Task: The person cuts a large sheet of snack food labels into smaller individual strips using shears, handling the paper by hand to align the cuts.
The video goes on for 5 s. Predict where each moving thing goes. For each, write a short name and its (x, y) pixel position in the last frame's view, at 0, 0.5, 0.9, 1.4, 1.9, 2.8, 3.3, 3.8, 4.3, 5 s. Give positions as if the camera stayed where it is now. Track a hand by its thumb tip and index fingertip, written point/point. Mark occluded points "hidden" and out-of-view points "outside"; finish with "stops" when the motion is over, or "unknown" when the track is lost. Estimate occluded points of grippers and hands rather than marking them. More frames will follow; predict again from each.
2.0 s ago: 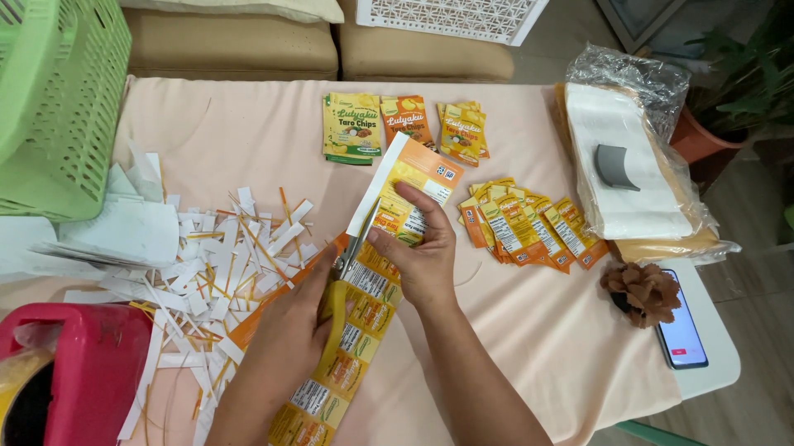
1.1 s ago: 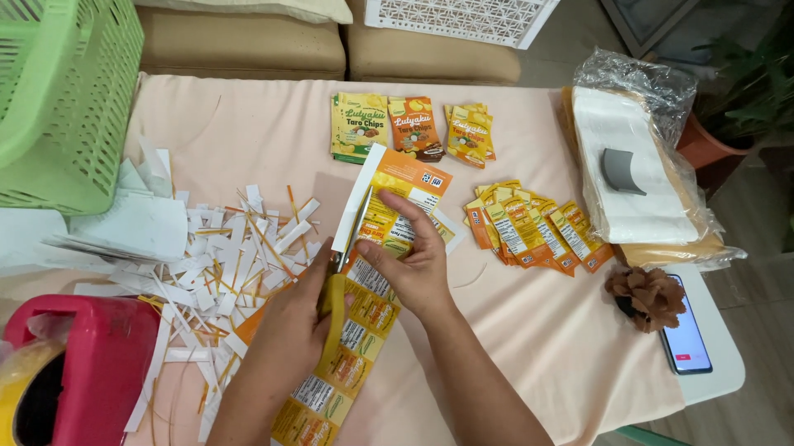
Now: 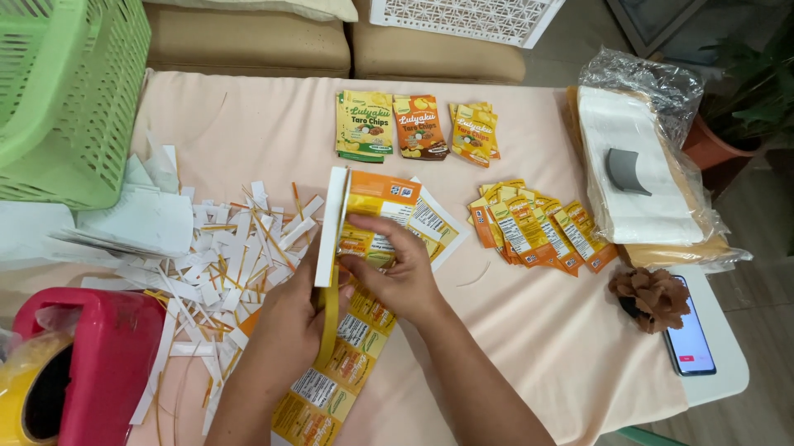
yellow-handled scissors: (334, 266) (316, 260) (289, 247) (273, 242) (295, 247) (270, 244) (217, 234) (165, 245) (125, 254) (124, 252)
single yellow-orange snack label: (376, 219) (380, 215) (530, 236) stops
strip of yellow-orange snack labels: (344, 346) (344, 346) (344, 346) (344, 346) (347, 327) (375, 242) (400, 161) (334, 229) (303, 258) (302, 272)
left hand: (350, 291)/(332, 222) (341, 282)/(338, 253) (319, 261)/(314, 259) (303, 255)/(254, 220) (321, 265)/(270, 221) (287, 273)/(254, 218) (255, 251)/(204, 216) (226, 245)/(164, 218) (191, 248)/(134, 230) (189, 250)/(137, 228)
right hand: (347, 256)/(353, 220) (353, 243)/(358, 212) (464, 197)/(493, 194) (371, 303)/(376, 224) (380, 282)/(400, 208) (469, 196)/(480, 187) (505, 187)/(519, 176) (462, 204)/(474, 181) (434, 273)/(422, 256) (411, 290)/(402, 267)

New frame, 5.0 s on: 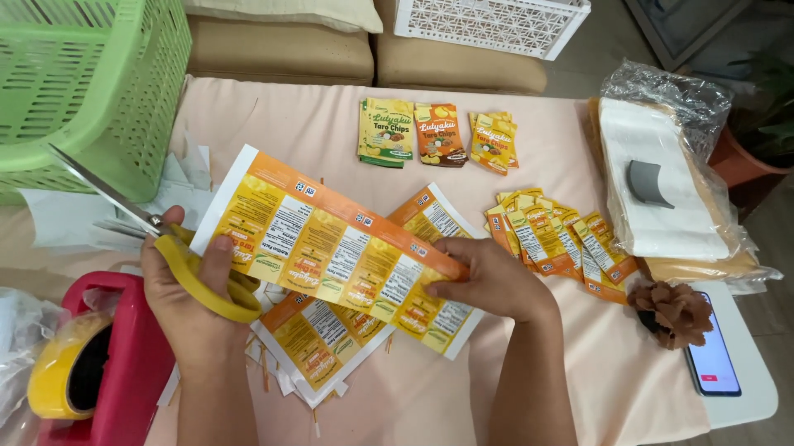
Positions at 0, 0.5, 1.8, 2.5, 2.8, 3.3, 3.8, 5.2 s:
yellow-handled scissors: (167, 238) (253, 234) (387, 285) (386, 284) (386, 282) (387, 280) (371, 273) (362, 270)
strip of yellow-orange snack labels: (337, 251) (471, 136) (476, 194) (475, 194) (476, 195) (477, 193) (447, 202) (431, 209)
left hand: (224, 239)/(179, 217) (299, 245)/(274, 214) (406, 306)/(375, 237) (404, 305)/(375, 239) (402, 304)/(378, 239) (403, 303)/(387, 244) (391, 295)/(374, 236) (384, 291)/(370, 232)
right hand: (428, 289)/(420, 267) (429, 227)/(440, 198) (432, 219)/(448, 196) (431, 219)/(449, 196) (432, 219)/(450, 197) (431, 219)/(455, 191) (401, 232)/(423, 200) (385, 237)/(400, 216)

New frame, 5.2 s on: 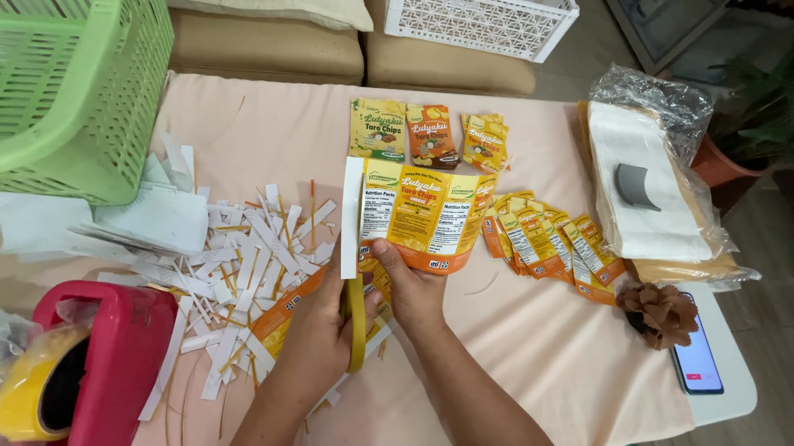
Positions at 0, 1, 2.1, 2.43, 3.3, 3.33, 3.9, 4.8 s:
yellow-handled scissors: (355, 276) (316, 260) (241, 261) (331, 282) (358, 302) stops
strip of yellow-orange snack labels: (426, 213) (418, 218) (305, 206) (353, 186) stops
left hand: (378, 298)/(363, 237) (355, 276)/(316, 219) (296, 259)/(253, 232) (355, 305)/(358, 261) (369, 329)/(361, 267) (369, 328)/(361, 266) (369, 327)/(359, 264) (369, 320)/(361, 265)
right hand: (379, 242)/(393, 220) (368, 248)/(381, 227) (385, 239)/(389, 213) (402, 236)/(426, 186) (404, 234)/(434, 180) (402, 235)/(431, 181) (397, 238)/(427, 181) (395, 236)/(427, 181)

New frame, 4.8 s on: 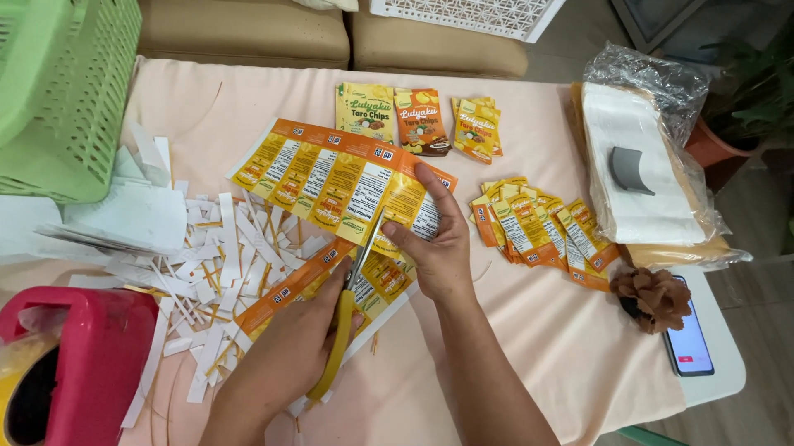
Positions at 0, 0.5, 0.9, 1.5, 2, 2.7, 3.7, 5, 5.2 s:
yellow-handled scissors: (347, 292) (348, 289) (346, 286) (344, 280) (347, 301) (340, 310) stops
strip of yellow-orange snack labels: (340, 182) (333, 194) (318, 203) (312, 206) (325, 231) (303, 211) (295, 185) (292, 188) (291, 191)
left hand: (360, 317)/(351, 259) (363, 315)/(348, 256) (362, 314)/(354, 273) (361, 307)/(355, 273) (336, 337)/(354, 276) (324, 346)/(346, 298) (320, 348)/(348, 290) (313, 348)/(346, 303) (318, 348)/(348, 309)
right hand: (384, 229)/(417, 170) (379, 233)/(406, 172) (368, 238)/(395, 177) (359, 242)/(383, 181) (420, 224)/(414, 199) (392, 257)/(382, 228) (389, 260)/(377, 227) (391, 267)/(380, 232) (391, 268)/(380, 232)

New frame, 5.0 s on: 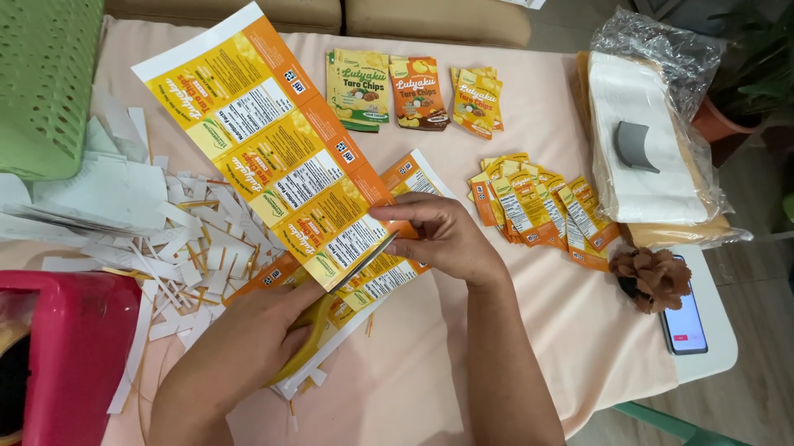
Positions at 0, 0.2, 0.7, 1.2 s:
left hand: (305, 332)/(338, 286) (310, 332)/(341, 292) (317, 327)/(333, 302) (318, 327)/(324, 312)

